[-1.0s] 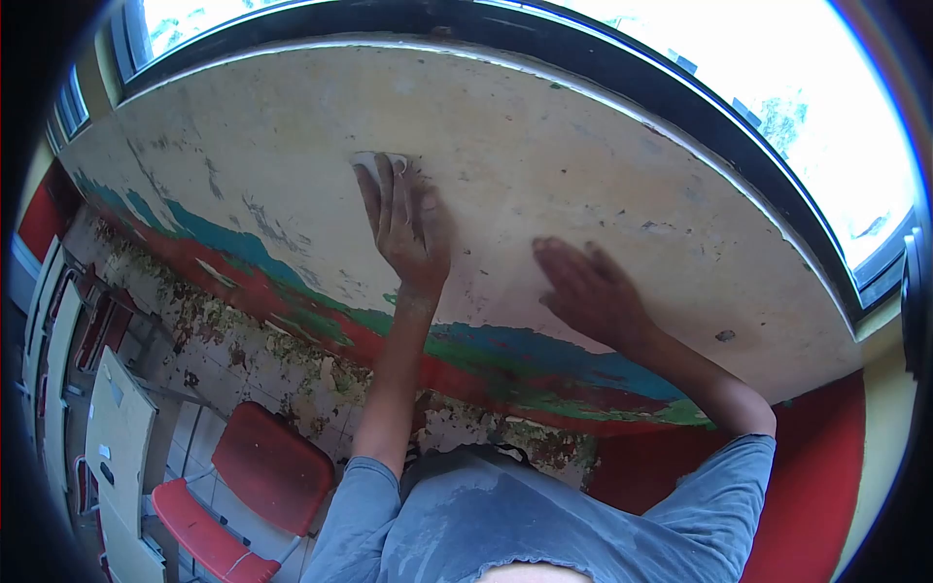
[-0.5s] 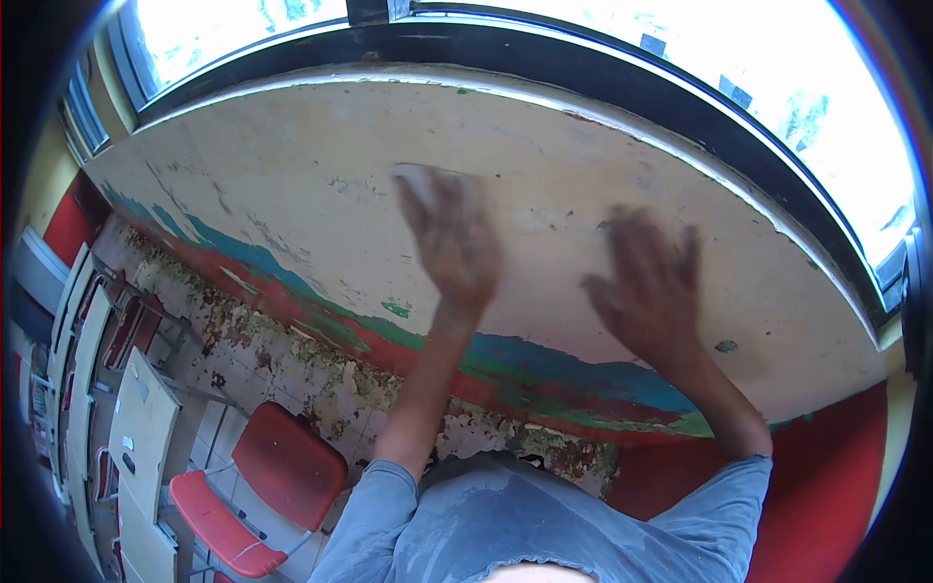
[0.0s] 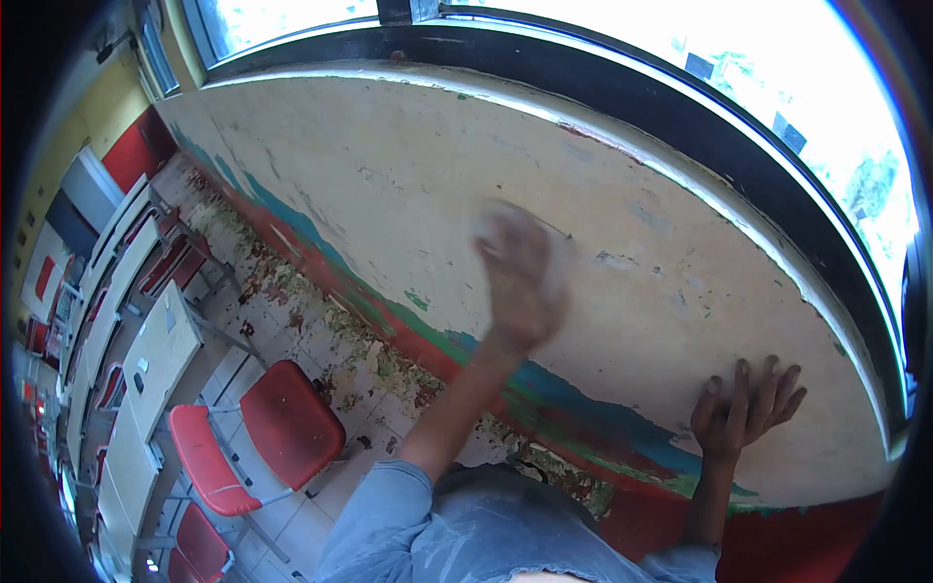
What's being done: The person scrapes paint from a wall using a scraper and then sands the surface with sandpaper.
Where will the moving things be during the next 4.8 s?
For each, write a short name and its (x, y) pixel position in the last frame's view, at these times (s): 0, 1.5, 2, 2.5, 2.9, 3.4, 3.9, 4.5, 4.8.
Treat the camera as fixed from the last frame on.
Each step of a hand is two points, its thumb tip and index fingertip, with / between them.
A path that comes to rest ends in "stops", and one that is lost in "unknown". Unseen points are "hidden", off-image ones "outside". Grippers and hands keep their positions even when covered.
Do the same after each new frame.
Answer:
folded white sandpaper: (522, 233) (574, 242) (431, 144) (580, 253) (532, 191) (402, 80) (590, 204) (457, 77) (482, 90)
left hand: (539, 260)/(523, 214) (593, 262)/(583, 224) (455, 162)/(430, 116) (562, 269)/(578, 223) (533, 228)/(551, 186) (480, 153)/(475, 116) (551, 209)/(570, 164) (542, 166)/(555, 122) (565, 183)/(569, 132)
right hand: (724, 380)/(743, 358) (696, 385)/(701, 354) (677, 343)/(681, 313) (680, 334)/(681, 310) (680, 333)/(683, 309) (682, 332)/(687, 310) (682, 331)/(691, 306) (675, 337)/(678, 313) (671, 352)/(669, 335)

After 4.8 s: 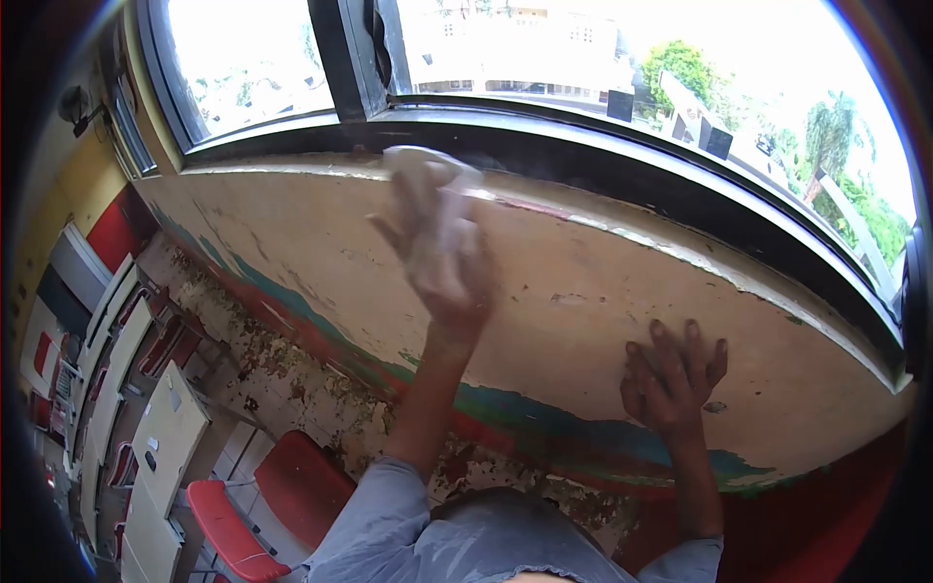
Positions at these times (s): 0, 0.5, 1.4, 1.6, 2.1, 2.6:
folded white sandpaper: (432, 178) (626, 246) (389, 183) (532, 307) (373, 245) (311, 271)
left hand: (513, 243)/(507, 201) (596, 264)/(597, 231) (433, 232)/(444, 198) (503, 322)/(529, 301) (379, 274)/(384, 244) (318, 289)/(321, 259)
right hand: (638, 363)/(632, 349) (633, 371)/(626, 362) (637, 374)/(645, 350) (622, 353)/(648, 330) (619, 294)/(701, 311) (549, 318)/(625, 305)

